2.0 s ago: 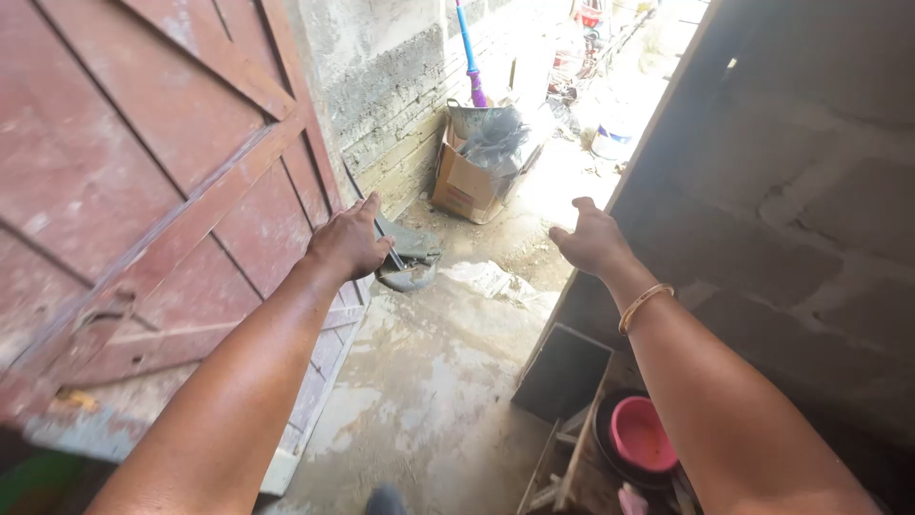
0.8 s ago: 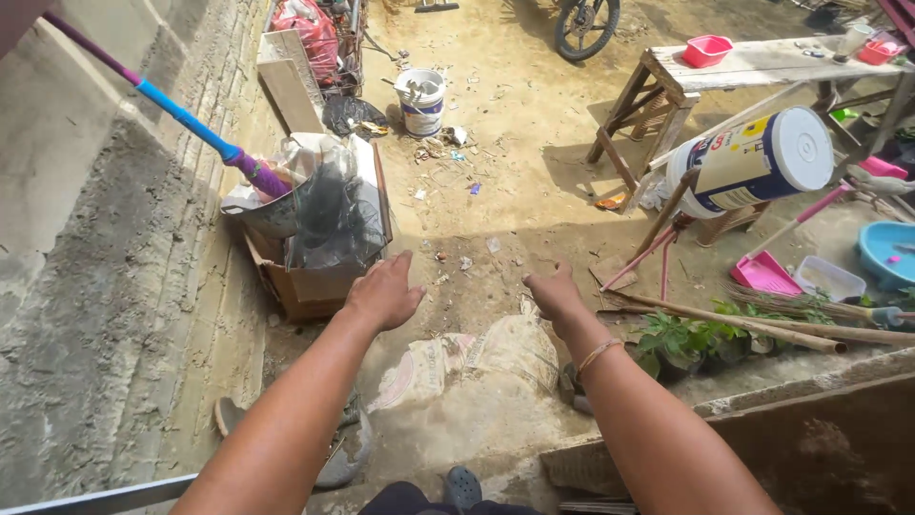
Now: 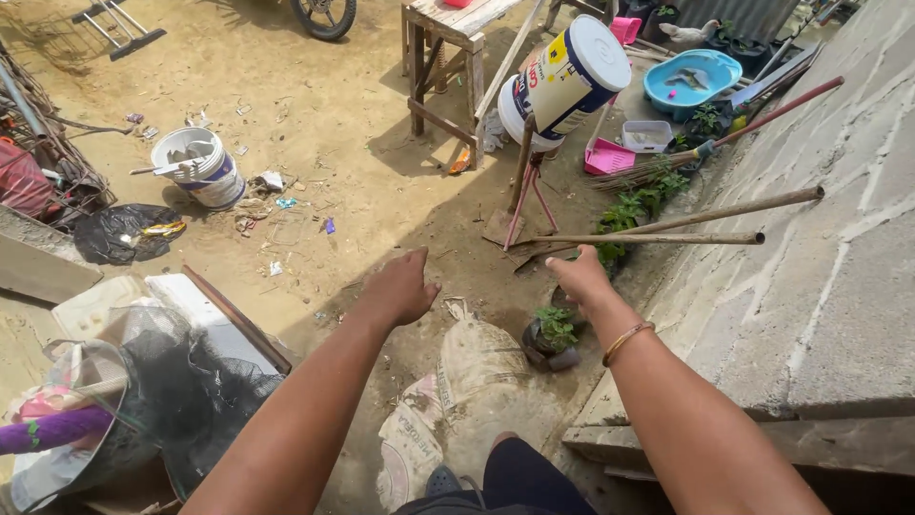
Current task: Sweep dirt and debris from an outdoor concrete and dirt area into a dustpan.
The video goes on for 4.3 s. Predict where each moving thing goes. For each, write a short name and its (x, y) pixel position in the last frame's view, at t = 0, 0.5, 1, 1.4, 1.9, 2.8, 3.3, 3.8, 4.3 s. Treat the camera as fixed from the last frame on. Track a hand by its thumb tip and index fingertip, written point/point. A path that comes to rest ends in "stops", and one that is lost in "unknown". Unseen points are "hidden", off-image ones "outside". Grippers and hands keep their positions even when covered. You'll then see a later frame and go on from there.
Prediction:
stick broom with red handle: (729, 137) (729, 137) (729, 137) (729, 137) (729, 137) (729, 137) (729, 137) (738, 136) (697, 110)
left hand: (437, 287)/(421, 247) (467, 201)/(455, 170) (506, 146)/(501, 122) (515, 110)/(514, 87) (584, 20)/(582, 23) (681, 22)/(693, 7) (715, 49)/(721, 34) (717, 51)/(719, 37) (707, 30)/(705, 16)
right hand: (549, 261)/(582, 246) (582, 173)/(614, 165) (617, 136)/(646, 134) (617, 119)/(644, 123) (655, 88)/(679, 91) (723, 70)/(743, 78) (792, 79)/(797, 88) (801, 74)/(808, 79) (739, 39)/(749, 43)

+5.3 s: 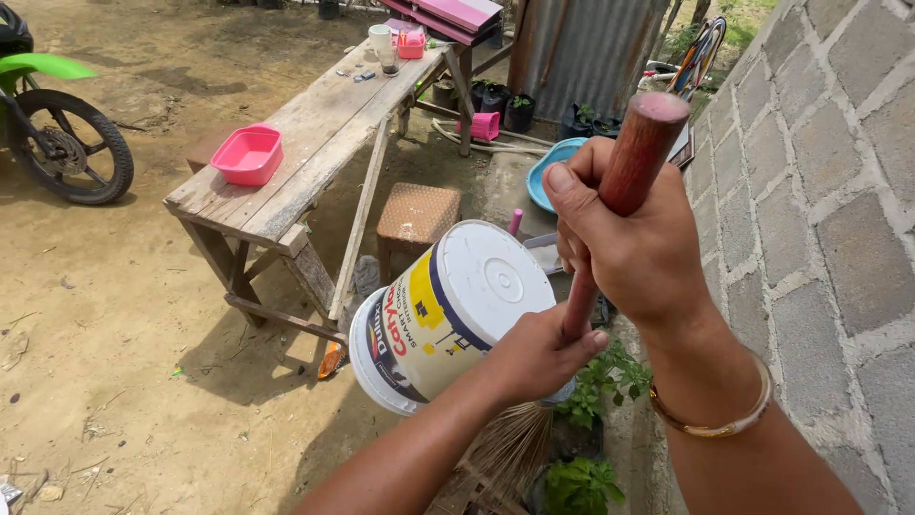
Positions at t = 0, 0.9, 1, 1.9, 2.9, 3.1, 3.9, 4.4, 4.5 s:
stick broom with red handle: (569, 336) (144, 491) outside outside outside outside outside outside outside
left hand: (604, 340)/(581, 338) (43, 513)/(52, 499) outside outside outside outside outside outside outside
right hand: (555, 174)/(562, 203) outside outside outside outside outside outside outside outside

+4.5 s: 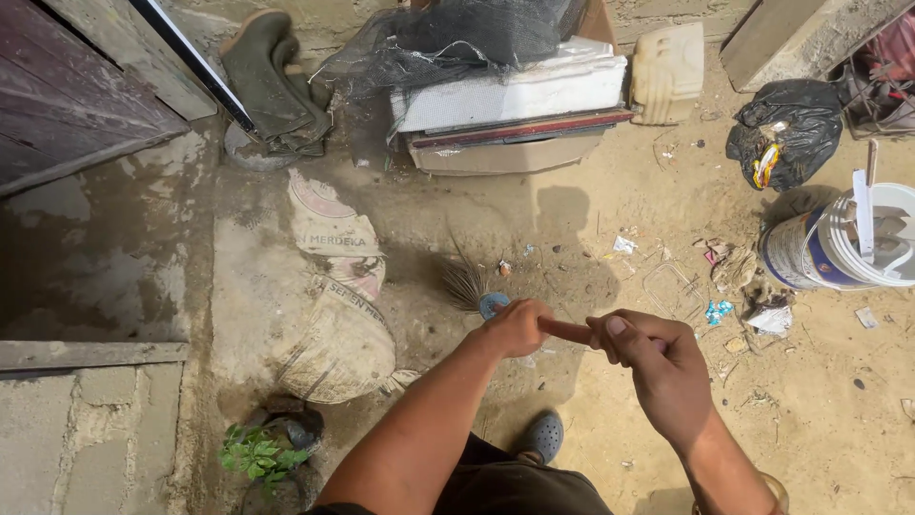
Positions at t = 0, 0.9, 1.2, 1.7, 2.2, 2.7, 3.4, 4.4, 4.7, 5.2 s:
stick broom with red handle: (522, 318) (552, 321) (477, 319) (586, 363) (498, 336) (602, 373) (538, 384) (637, 474) outside outside
left hand: (537, 327)/(545, 329) (573, 337)/(574, 337) (502, 347)/(502, 323) (610, 402)/(610, 385) (537, 366)/(534, 348) (645, 408)/(635, 394) (561, 410)/(560, 408) (668, 481)/(653, 482) outside outside
right hand: (616, 321)/(599, 353) (691, 397)/(696, 380) (576, 384)/(544, 342) (703, 441)/(637, 387) (601, 412)/(577, 376) (744, 467)/(688, 420) (614, 471)/(574, 402) outside/(699, 514) outside outside

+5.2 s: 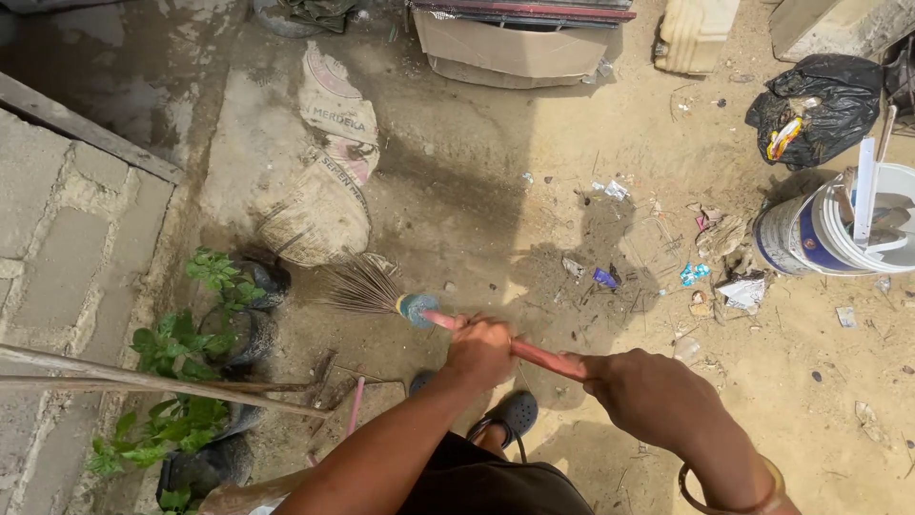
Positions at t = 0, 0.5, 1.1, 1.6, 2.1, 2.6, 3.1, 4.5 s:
stick broom with red handle: (472, 330) (493, 352) (465, 352) (346, 360) (559, 385) (501, 385) (468, 425) (582, 458)
left hand: (522, 341)/(508, 340) (541, 378)/(529, 377) (531, 380)/(508, 380) (403, 356)/(393, 362) (600, 396)/(578, 403) (551, 391)/(541, 392) (508, 404)/(498, 407) (622, 450)/(615, 450)
right hand: (587, 387)/(560, 359) (585, 427)/(523, 369) (603, 459)/(578, 418) (490, 356)/(466, 384) unknown

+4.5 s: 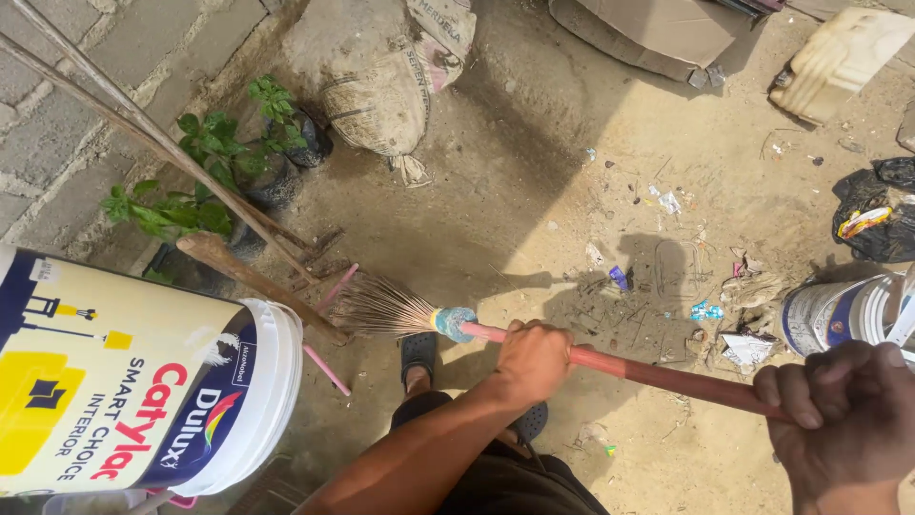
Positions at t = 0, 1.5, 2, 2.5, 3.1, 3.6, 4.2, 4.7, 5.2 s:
stick broom with red handle: (529, 343) (708, 433) (598, 421) (786, 444) (641, 325) (777, 354) (647, 214) (900, 324) (756, 206)
left hand: (568, 359)/(561, 359) (800, 478)/(753, 471) (625, 415)/(603, 425) (894, 481)/(829, 480) (648, 351)/(640, 352) (851, 408)/(784, 406) (642, 258)/(639, 256) (905, 384)/(847, 378) (742, 250)/(716, 249)

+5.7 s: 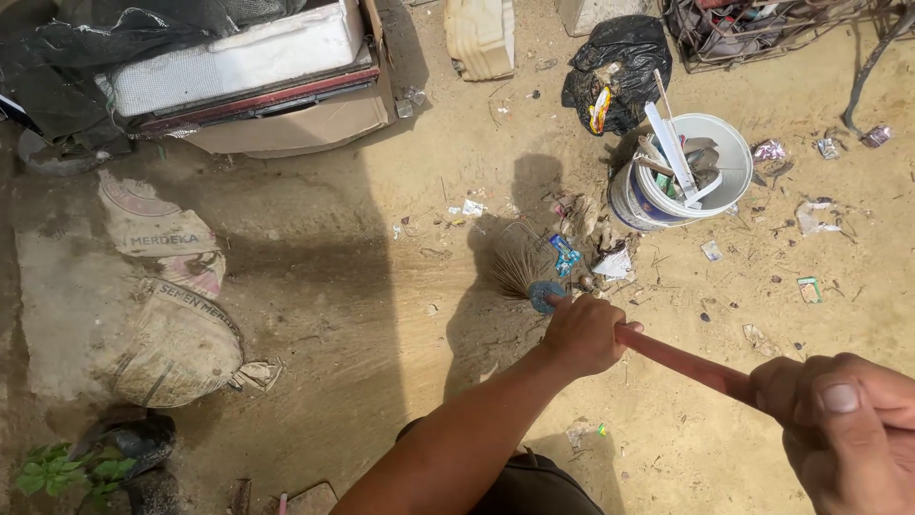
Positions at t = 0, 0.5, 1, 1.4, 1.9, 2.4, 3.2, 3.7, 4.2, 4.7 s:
stick broom with red handle: (589, 319) (393, 266) (451, 203) (486, 177) (487, 5) outside outside outside (445, 7) outside
left hand: (637, 327)/(608, 342) (443, 272)/(436, 280) (504, 223)/(486, 239) (540, 183)/(512, 203) (509, 55)/(513, 61) (514, 13)/(522, 11) (456, 55)/(464, 26) outside (477, 67)/(477, 53) (569, 8)/(543, 16)
right hand: (834, 374)/(814, 433) (550, 239)/(535, 273) (528, 212)/(543, 254) unknown

